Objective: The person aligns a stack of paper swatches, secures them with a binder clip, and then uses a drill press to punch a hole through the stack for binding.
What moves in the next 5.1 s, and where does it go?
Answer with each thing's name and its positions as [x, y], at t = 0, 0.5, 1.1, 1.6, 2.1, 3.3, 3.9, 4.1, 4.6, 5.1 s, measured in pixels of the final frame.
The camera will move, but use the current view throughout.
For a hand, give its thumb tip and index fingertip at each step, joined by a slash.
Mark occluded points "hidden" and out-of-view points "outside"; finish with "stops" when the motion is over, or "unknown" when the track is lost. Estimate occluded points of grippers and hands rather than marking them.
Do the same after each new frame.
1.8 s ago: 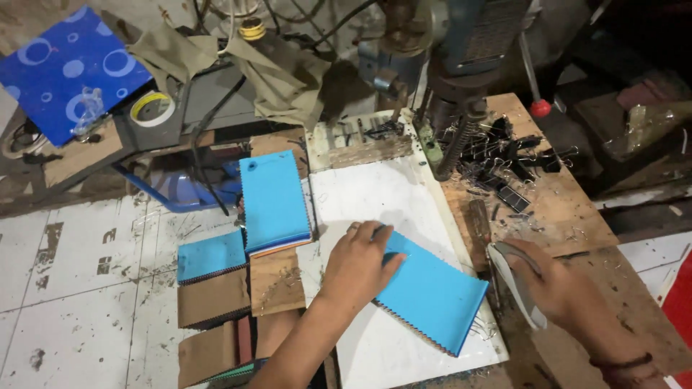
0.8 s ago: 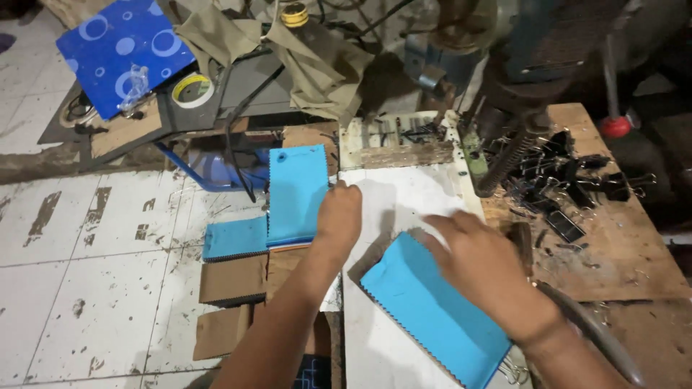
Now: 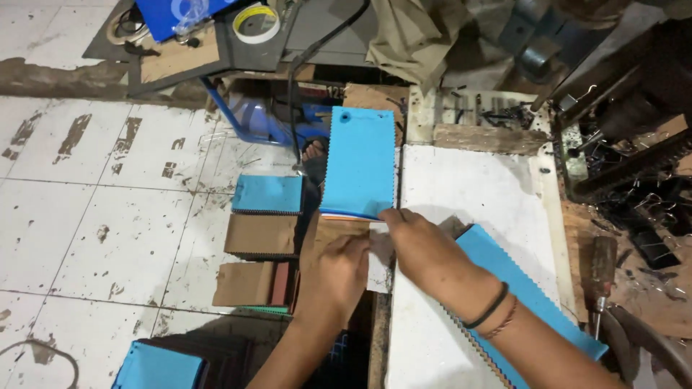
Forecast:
blue swatch stack with binder clip: [519, 303] [519, 303] [503, 308] [514, 310] [517, 315] [509, 305] [514, 301] [520, 286] [522, 227] [508, 177]
left hand: [360, 251]/[368, 241] [351, 274]/[361, 253] [487, 336]/[440, 279] [499, 373]/[444, 308] [471, 346]/[435, 293] [469, 312]/[440, 306] [462, 294]/[421, 273] [475, 271]/[422, 244] [486, 200]/[439, 187] [476, 154]/[438, 149]
right hand: [417, 243]/[385, 222] [398, 290]/[380, 246] [547, 326]/[541, 307] [588, 354]/[554, 315] [567, 388]/[550, 338] [572, 279]/[558, 262] [584, 285]/[582, 313] [590, 270]/[573, 268] [582, 219]/[574, 214] [580, 176]/[570, 175]

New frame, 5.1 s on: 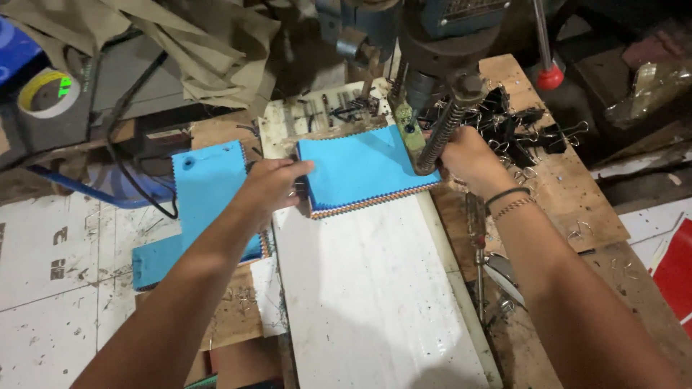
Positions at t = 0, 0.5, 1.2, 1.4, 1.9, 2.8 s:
left hand: [319, 161]/[295, 164] [322, 164]/[309, 168] [317, 164]/[288, 159] [314, 157]/[286, 158] [354, 217]/[351, 194] [351, 211]/[351, 193]
right hand: [427, 147]/[423, 147] [419, 133]/[424, 139] [418, 132]/[423, 144] [420, 132]/[424, 140] [439, 203]/[441, 179] [430, 199]/[440, 177]

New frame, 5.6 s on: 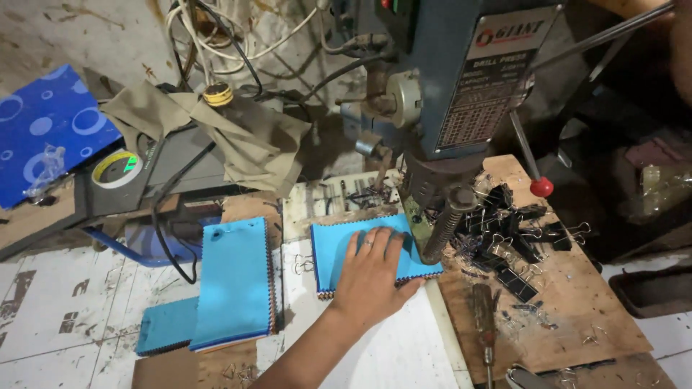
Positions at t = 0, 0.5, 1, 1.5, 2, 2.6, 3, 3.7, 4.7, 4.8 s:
drill press feed handle with red knobs: hidden hidden [571, 125] [544, 36] [551, 15] [542, 42] [554, 37] [555, 39] [574, 40] [573, 44]

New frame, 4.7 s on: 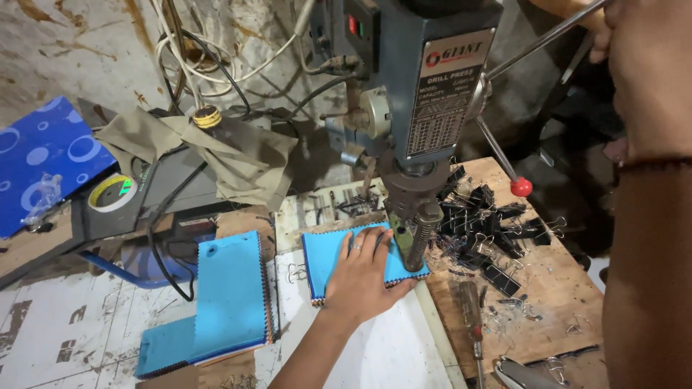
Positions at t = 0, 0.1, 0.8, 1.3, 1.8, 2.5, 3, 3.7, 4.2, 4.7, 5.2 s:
drill press feed handle with red knobs: [530, 49] [528, 52] [545, 64] [550, 70] [548, 72] [550, 72] [549, 73] [552, 85] [550, 89] [552, 90] [554, 96]
left hand: [416, 278]/[390, 232] [415, 279]/[389, 232] [415, 280]/[390, 233] [415, 280]/[390, 233] [415, 281]/[390, 233] [415, 280]/[389, 233] [414, 281]/[388, 233] [404, 287]/[382, 234] [383, 297]/[367, 239] [370, 298]/[352, 243] [370, 298]/[352, 244]
right hand: [616, 11]/[611, 46] [623, 12]/[603, 49] [664, 19]/[608, 67] [663, 25]/[627, 37] [660, 45]/[619, 46] [661, 51]/[627, 32] [655, 60]/[619, 44] [666, 58]/[632, 62] [586, 146]/[615, 106] [620, 137]/[616, 120] [593, 151]/[618, 124]

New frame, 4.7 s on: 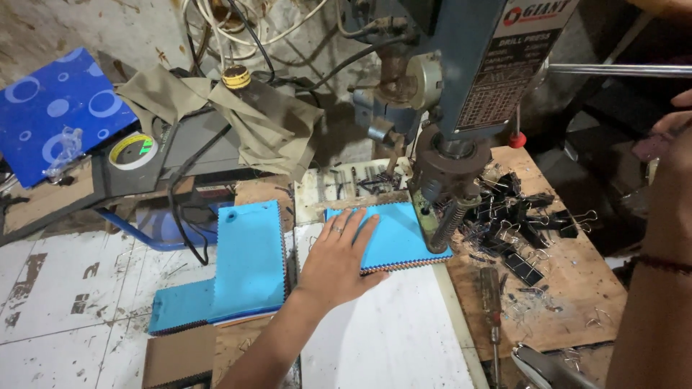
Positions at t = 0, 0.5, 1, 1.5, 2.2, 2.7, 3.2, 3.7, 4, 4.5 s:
drill press feed handle with red knobs: [605, 69] [608, 76] [607, 79] [609, 83] [580, 72] [571, 74] [568, 80] [565, 80] stops
right hand: [675, 124]/[673, 106] [641, 139]/[675, 111] [679, 119]/[672, 118] outside/[690, 92] [579, 94]/[578, 17] [579, 77]/[624, 114] [587, 77]/[617, 132] [584, 81]/[608, 130] [581, 83]/[624, 136] [579, 85]/[627, 139]

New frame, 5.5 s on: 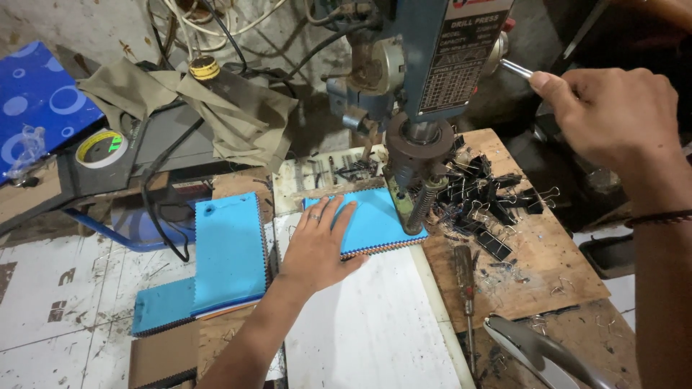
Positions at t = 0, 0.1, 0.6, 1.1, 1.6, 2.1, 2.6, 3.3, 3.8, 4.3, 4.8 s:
right hand: [537, 72]/[576, 127] [538, 73]/[571, 125] [538, 74]/[572, 126] [538, 75]/[571, 127] [535, 76]/[566, 128] [536, 80]/[560, 127] [536, 82]/[558, 127] [536, 83]/[557, 133] [535, 85]/[556, 136] [533, 85]/[551, 136] [533, 87]/[551, 136]

